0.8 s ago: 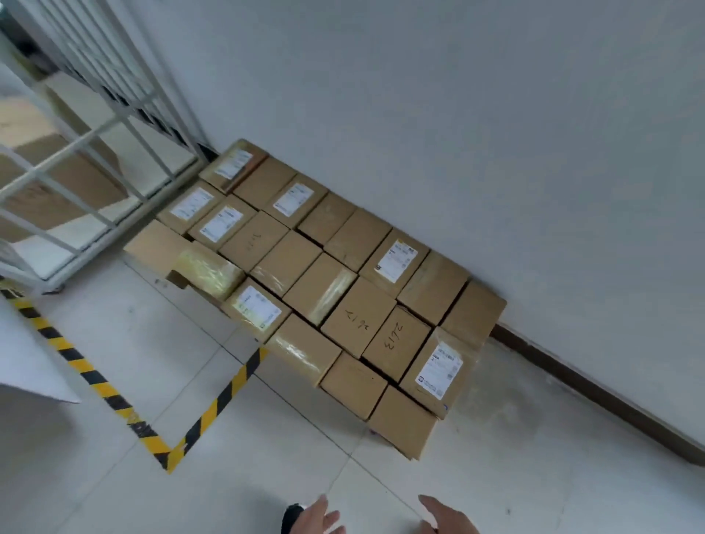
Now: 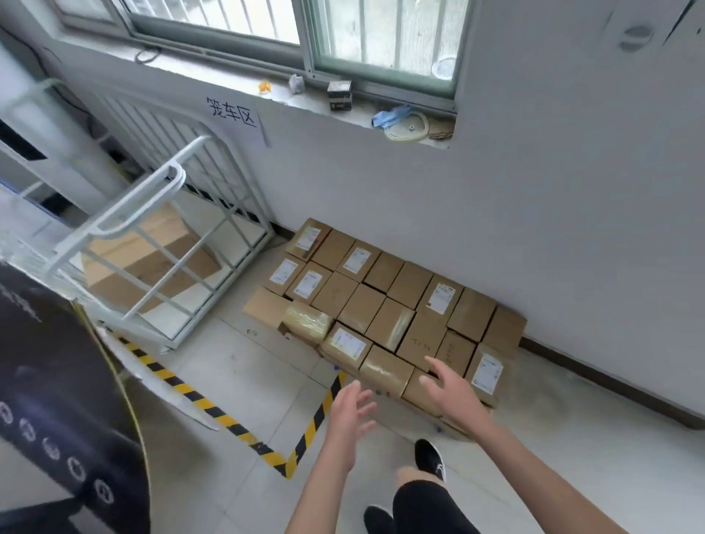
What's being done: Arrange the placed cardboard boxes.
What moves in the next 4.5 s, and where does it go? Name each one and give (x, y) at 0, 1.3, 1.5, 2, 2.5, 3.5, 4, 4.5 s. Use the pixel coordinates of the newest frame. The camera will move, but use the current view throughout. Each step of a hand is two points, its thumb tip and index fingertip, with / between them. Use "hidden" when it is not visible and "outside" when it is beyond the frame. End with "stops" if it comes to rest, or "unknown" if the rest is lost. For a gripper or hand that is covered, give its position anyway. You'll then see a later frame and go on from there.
left hand: (361, 385)/(364, 384) (346, 363)/(362, 336) (357, 343)/(371, 314) (349, 318)/(360, 288) (315, 301)/(318, 272) (295, 315)/(284, 293) (364, 345)/(369, 318) (418, 379)/(435, 350)
right hand: (420, 376)/(425, 355) (363, 381)/(382, 354) (366, 348)/(385, 326) (366, 324)/(381, 298) (322, 301)/(332, 275) (302, 331)/(309, 302) (361, 364)/(374, 332) (419, 388)/(434, 359)

